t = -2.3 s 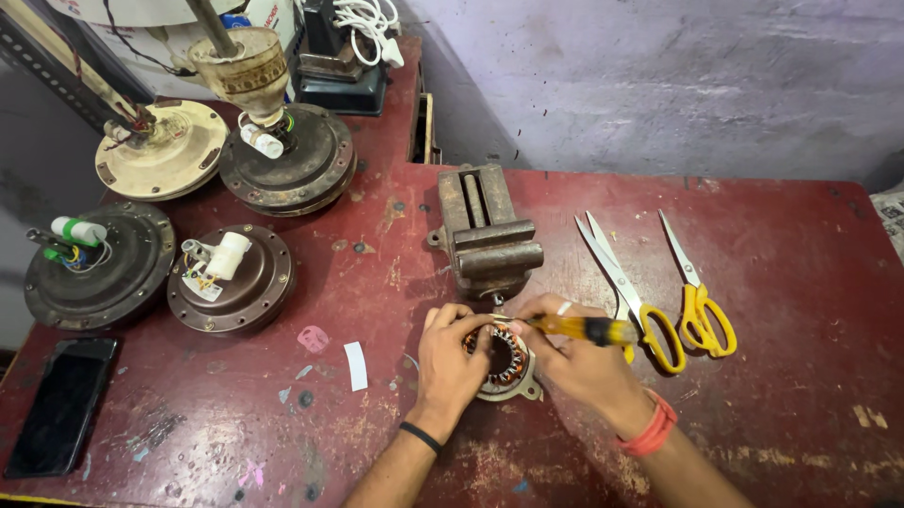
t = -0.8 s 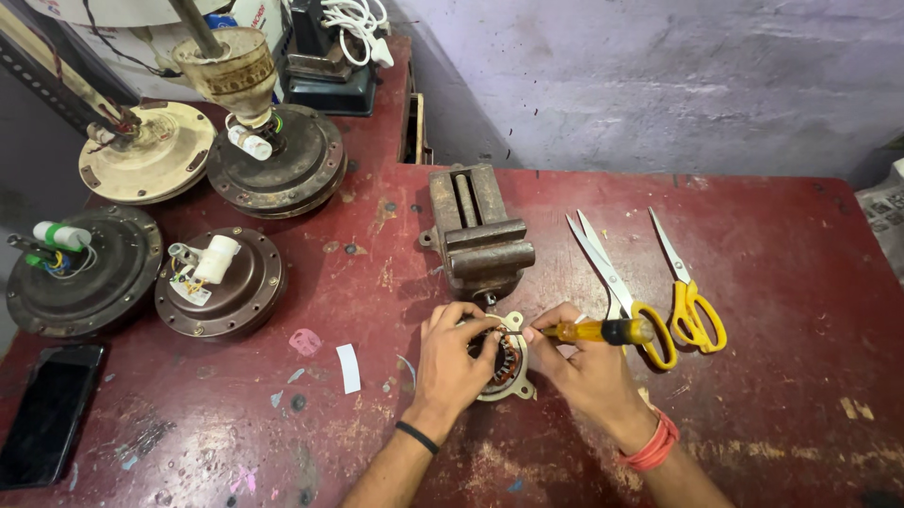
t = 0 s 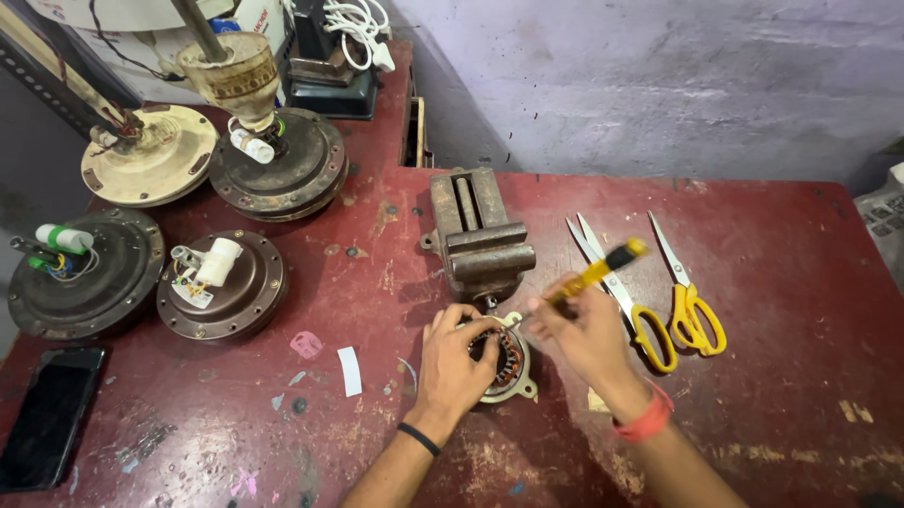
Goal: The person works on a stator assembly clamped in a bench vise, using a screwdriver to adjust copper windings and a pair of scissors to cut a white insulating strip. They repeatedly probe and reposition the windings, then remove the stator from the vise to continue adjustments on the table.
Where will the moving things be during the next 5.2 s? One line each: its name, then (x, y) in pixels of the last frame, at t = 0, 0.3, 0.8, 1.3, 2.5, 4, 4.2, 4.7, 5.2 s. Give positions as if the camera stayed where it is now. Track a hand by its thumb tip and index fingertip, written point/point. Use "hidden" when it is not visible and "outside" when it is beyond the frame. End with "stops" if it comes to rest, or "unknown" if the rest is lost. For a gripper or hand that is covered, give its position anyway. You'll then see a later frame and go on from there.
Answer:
round stator with copper windings: (492, 358) (493, 361) (484, 378) (488, 382) (488, 380) (487, 381) (487, 379) stops
yellow-handled screwdriver: (576, 285) (591, 348) (574, 414) (560, 432) (538, 439) (564, 429) (546, 436) (588, 319) (610, 362)
left hand: (494, 340)/(498, 324) (502, 338)/(507, 323) (484, 355)/(479, 338) (488, 361)/(490, 341) (489, 353)/(491, 342) (501, 358)/(503, 349) (502, 358)/(506, 350) (499, 358)/(505, 350) (447, 340)/(449, 320)
right hand: (535, 303)/(539, 306) (538, 345)/(547, 349) (521, 377)/(525, 377) (514, 396)/(521, 389) (506, 394)/(511, 386) (520, 387)/(526, 383) (517, 397)/(527, 392) (545, 332)/(544, 332) (587, 359)/(574, 363)

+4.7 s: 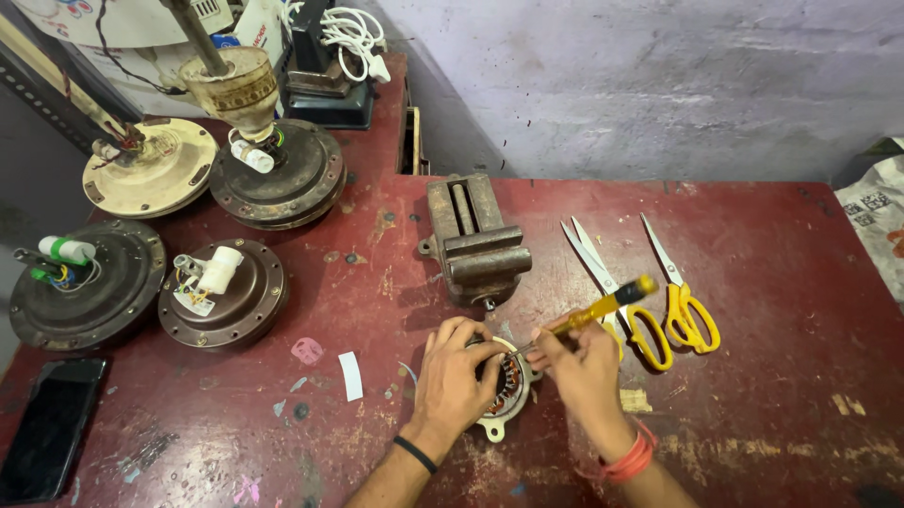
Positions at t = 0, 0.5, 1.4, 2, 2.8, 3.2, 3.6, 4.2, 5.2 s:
round stator with copper windings: (487, 380) (485, 376) (491, 378) (491, 378) (492, 378) (492, 378) (493, 366) (495, 361) (495, 359)
yellow-handled screwdriver: (582, 317) (606, 359) (544, 308) (476, 317) (588, 345) (608, 322) (581, 341) (607, 326) (553, 306)
left hand: (497, 359)/(502, 351) (445, 344)/(447, 324) (512, 398)/(510, 363) (509, 398)/(500, 366) (513, 399)/(516, 363) (462, 370)/(444, 339) (466, 356)/(448, 330) (502, 399)/(481, 336) (487, 399)/(485, 381)
right hand: (541, 332)/(540, 332) (583, 358)/(571, 362) (517, 341)/(523, 343) (482, 349)/(490, 333) (546, 360)/(542, 363) (576, 333)/(568, 340) (561, 356)/(551, 360) (574, 349)/(567, 353) (523, 339)/(533, 339)

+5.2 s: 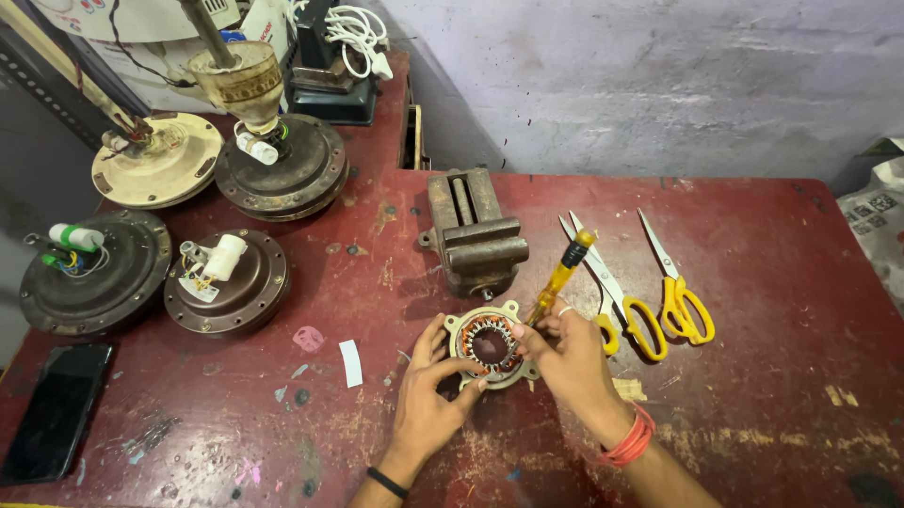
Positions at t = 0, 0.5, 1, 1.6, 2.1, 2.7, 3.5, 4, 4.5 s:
yellow-handled screwdriver: (548, 295) (556, 328) (566, 341) (532, 290) (542, 337) (554, 307) (538, 324) (546, 306) (558, 314)
left hand: (482, 385)/(480, 368) (483, 381)/(479, 367) (491, 383)/(482, 368) (493, 386)/(489, 369) (495, 388)/(488, 371) (486, 384)/(478, 364) (479, 382)/(477, 370) (464, 362)/(464, 346) (465, 355)/(461, 346)
right hand: (518, 327)/(528, 328) (527, 353)/(525, 351) (530, 358)/(531, 356) (514, 320)/(517, 321) (524, 365)/(520, 357) (513, 334)/(514, 331) (500, 351)/(504, 350) (504, 328)/(507, 325) (514, 333)/(512, 330)

